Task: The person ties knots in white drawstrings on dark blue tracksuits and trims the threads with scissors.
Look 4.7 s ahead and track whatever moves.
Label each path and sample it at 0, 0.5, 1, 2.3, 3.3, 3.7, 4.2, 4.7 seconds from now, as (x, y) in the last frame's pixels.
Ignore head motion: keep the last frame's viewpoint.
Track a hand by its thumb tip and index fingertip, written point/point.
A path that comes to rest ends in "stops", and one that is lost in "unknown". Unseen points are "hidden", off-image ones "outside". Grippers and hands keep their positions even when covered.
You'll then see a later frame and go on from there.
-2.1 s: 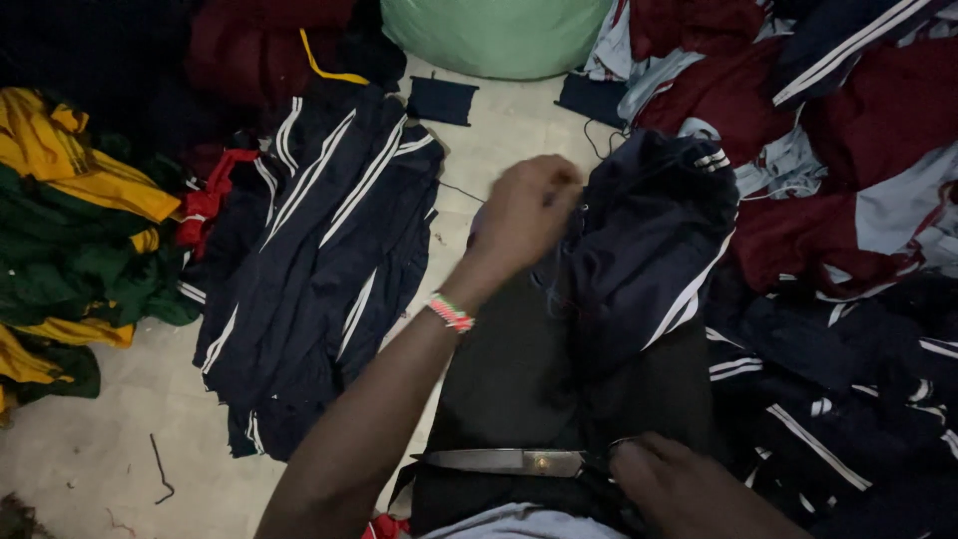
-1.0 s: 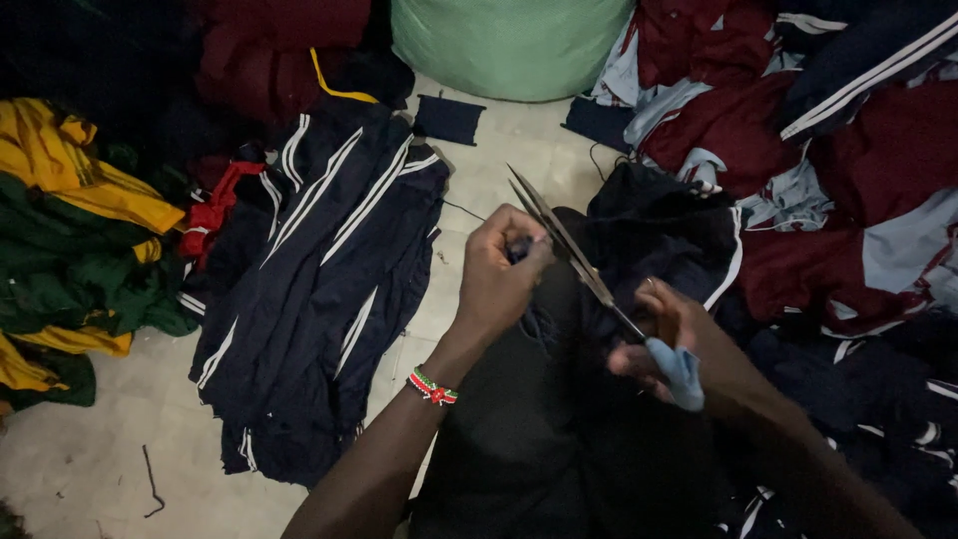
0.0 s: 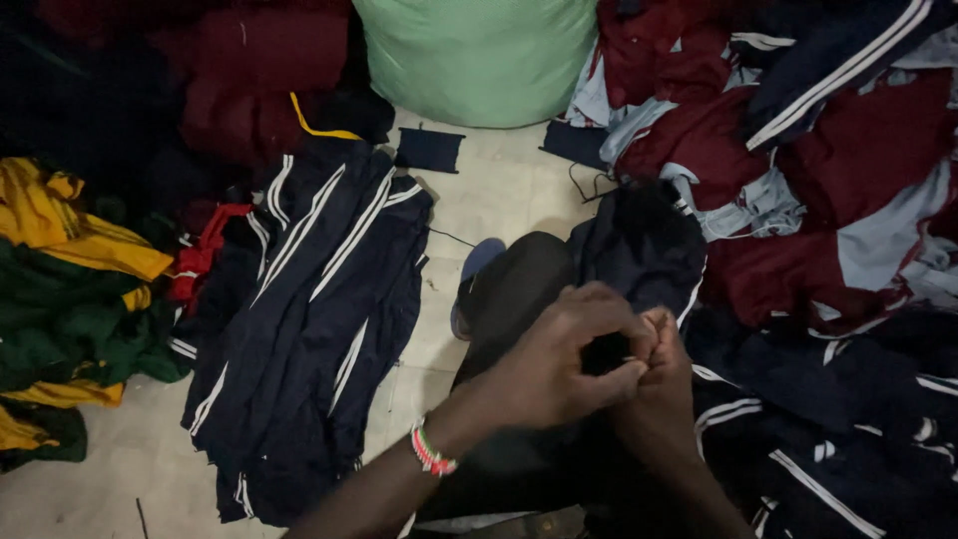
navy track pants with white stripes: (644, 262) (652, 234) hidden (273, 333) stops
dark blue drawstring cord: (606, 353) (576, 373) (583, 353) (614, 287) (582, 292) (582, 299) (582, 290) (576, 293)
left hand: (640, 368)/(640, 363) (654, 116)/(646, 128) unknown
right hand: (617, 364)/(638, 348) (562, 373)/(575, 365) (576, 345)/(587, 333) (639, 286)/(640, 280) (602, 295)/(610, 273) (633, 273)/(627, 264) (645, 270)/(639, 262) (771, 237)/(752, 240)

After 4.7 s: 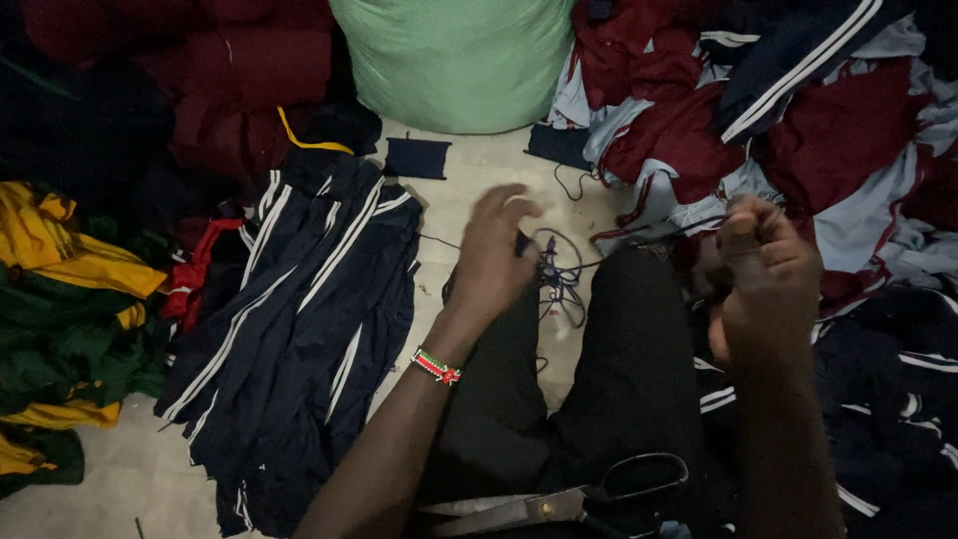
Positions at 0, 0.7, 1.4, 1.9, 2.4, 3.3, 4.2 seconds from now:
dark blue drawstring cord: (558, 277) (631, 254) (566, 302) (585, 263) (568, 290) (567, 298) (565, 300)
long thin metal threading needle: hidden hidden (589, 268) (570, 284) (559, 295) (556, 318) (559, 308)
left hand: (538, 252)/(549, 218) (652, 276)/(644, 253) (560, 282)/(559, 278) (570, 253)/(571, 248) (568, 260)/(576, 251) (577, 266)/(579, 248) (586, 275)/(577, 241)
right hand: (733, 210)/(718, 216) (701, 206)/(685, 220) (682, 208)/(678, 221) (612, 232)/(613, 231) (590, 246)/(591, 241) (582, 258)/(578, 261) (582, 260)/(573, 267)

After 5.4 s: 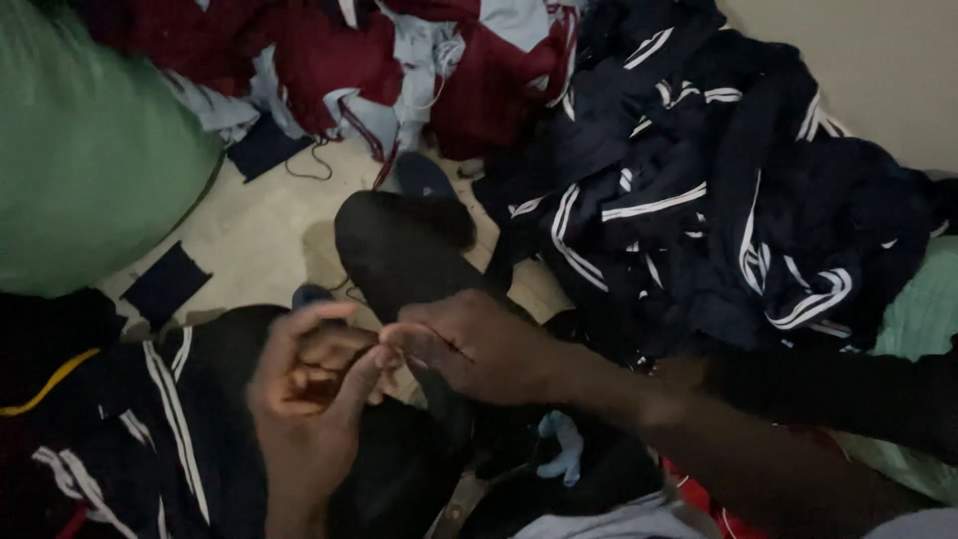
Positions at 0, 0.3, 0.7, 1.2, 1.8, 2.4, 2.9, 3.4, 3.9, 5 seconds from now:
dark blue drawstring cord: (392, 359) (555, 291) (567, 310) (580, 330) (380, 474) (372, 424) (375, 451) hidden hidden (370, 477)
long thin metal threading needle: (442, 344) hidden hidden hidden hidden hidden hidden hidden hidden (407, 214)
navy track pants with white stripes: (659, 210) (659, 210) (707, 245) (670, 173) (187, 270) (294, 283) (252, 385) (122, 515) (130, 464) (207, 483)
left hand: (386, 347)/(359, 308) (491, 339)/(483, 317) (487, 410)/(467, 423) (433, 310)/(434, 327) (347, 186)/(344, 175) (249, 174)/(277, 179) (377, 369)/(343, 294) (260, 350)/(274, 330) (215, 400)/(215, 355) (317, 363)/(311, 316)
right hand: (397, 331)/(422, 361) (659, 175)/(660, 200) (699, 243)/(718, 267) (655, 137)/(672, 137) (59, 319)/(97, 154) (367, 294)/(393, 225) (376, 235)/(405, 228) (307, 340)/(321, 272) (372, 213)/(402, 196) (424, 181)/(423, 208)

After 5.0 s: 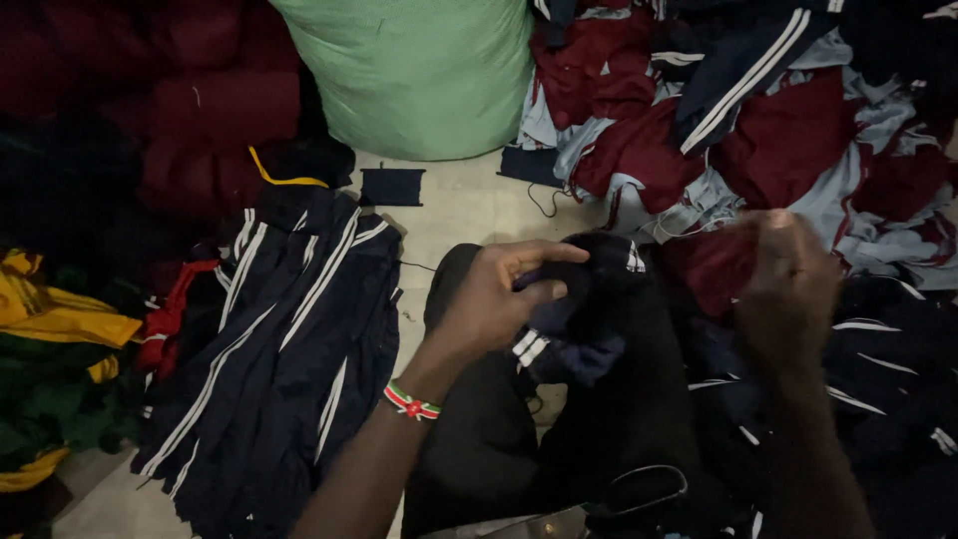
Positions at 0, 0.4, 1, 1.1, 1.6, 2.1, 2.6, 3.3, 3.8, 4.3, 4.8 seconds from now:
dark blue drawstring cord: (533, 401) (529, 396) (668, 299) (665, 303) (592, 352) (527, 395) hidden hidden hidden (532, 391) (532, 382)
long thin metal threading needle: (718, 229) (660, 259) (616, 256) (615, 265) hidden hidden hidden hidden hidden hidden hidden
navy track pants with white stripes: (584, 314) (579, 314) (570, 311) (569, 315) (560, 347) (572, 307) (586, 329) (573, 313) (587, 323) (584, 303) (569, 297)
left hand: (564, 291)/(589, 255) (552, 300)/(595, 252) (545, 291)/(588, 249) (565, 292)/(593, 254) (578, 297)/(605, 264) (519, 266)/(542, 239) (553, 286)/(570, 265) (514, 276)/(528, 251) (573, 282)/(569, 277) (539, 259)/(502, 280) (513, 258)/(530, 227)
right hand: (772, 213)/(728, 232) (704, 244)/(697, 258) (669, 250)/(666, 278) (668, 256)/(664, 282) (576, 290)/(561, 271) (604, 246)/(613, 247) (622, 277)/(629, 272) (608, 270)/(607, 259) (598, 254)/(582, 267) (690, 259)/(675, 286) (641, 268)/(647, 274)

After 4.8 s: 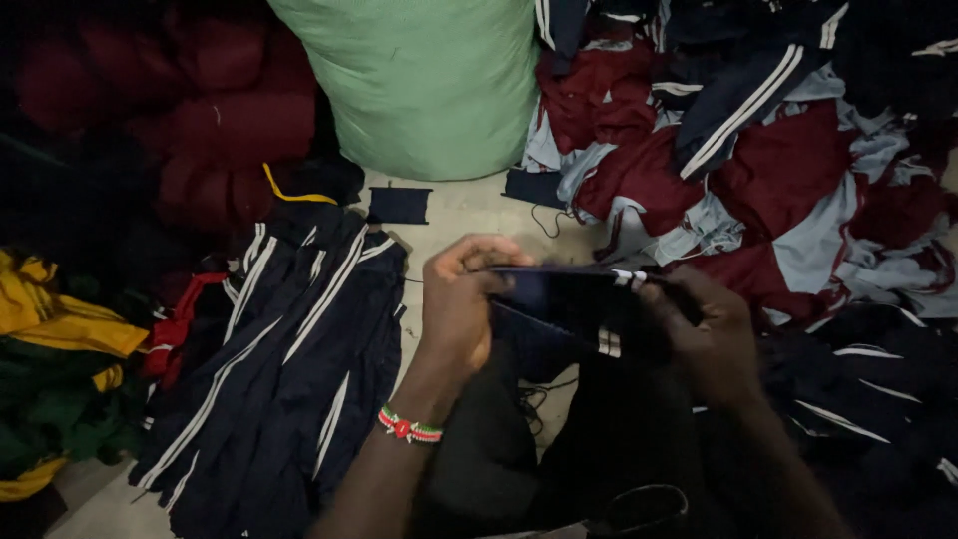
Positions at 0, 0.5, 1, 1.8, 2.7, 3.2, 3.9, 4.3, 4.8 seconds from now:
dark blue drawstring cord: (536, 401) hidden hidden (524, 313) (526, 298) (533, 345) (544, 425) (542, 421) (520, 323)
navy track pants with white stripes: (572, 317) (586, 366) (584, 374) (590, 375) (604, 336) (587, 351) (589, 368) (589, 355) (581, 371)
left hand: (517, 280)/(534, 250) (561, 319)/(584, 300) (571, 335)/(578, 329) (595, 331)/(584, 349) (573, 321)/(547, 361) (575, 309)/(585, 311) (578, 333)/(588, 326) (554, 333)/(561, 324) (594, 337)/(575, 347)
right hand: (641, 290)/(648, 296) (586, 313)/(582, 307) (575, 333)/(573, 318) (632, 302)/(586, 323) (692, 305)/(681, 255) (604, 314)/(614, 307) (578, 326)/(588, 293) (619, 309)/(625, 309) (623, 289)/(582, 322)

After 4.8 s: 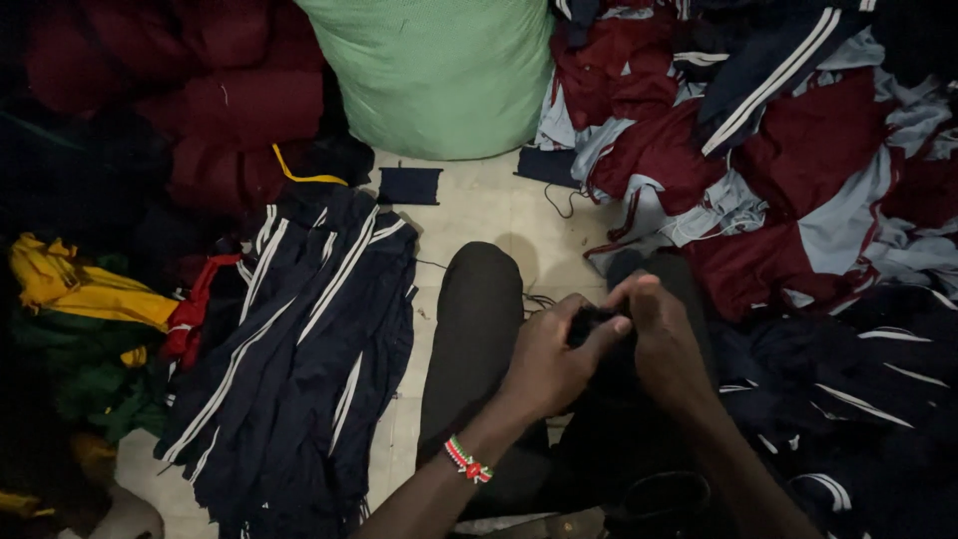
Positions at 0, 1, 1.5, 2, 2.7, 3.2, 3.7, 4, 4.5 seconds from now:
dark blue drawstring cord: (539, 302) (534, 289) (546, 377) (542, 385) (549, 401) (553, 395) hidden hidden hidden
navy track pants with white stripes: (602, 352) (633, 286) (589, 282) (614, 315) (618, 314) (604, 345) (605, 326) (605, 309) (590, 315)
left hand: (616, 317)/(596, 327) (601, 285)/(562, 344) (522, 255)/(537, 229) (570, 281)/(594, 254) (568, 298)/(587, 256) (596, 278)/(603, 273) (585, 262)/(562, 241) (580, 264)/(552, 231) (567, 251)/(594, 283)
right hand: (648, 268)/(602, 302) (700, 217)/(697, 199) (669, 234)/(671, 253) (630, 274)/(627, 260) (641, 265)/(652, 251) (591, 289)/(596, 281) (608, 274)/(620, 301) (626, 247)/(637, 277) (613, 253)/(601, 245)

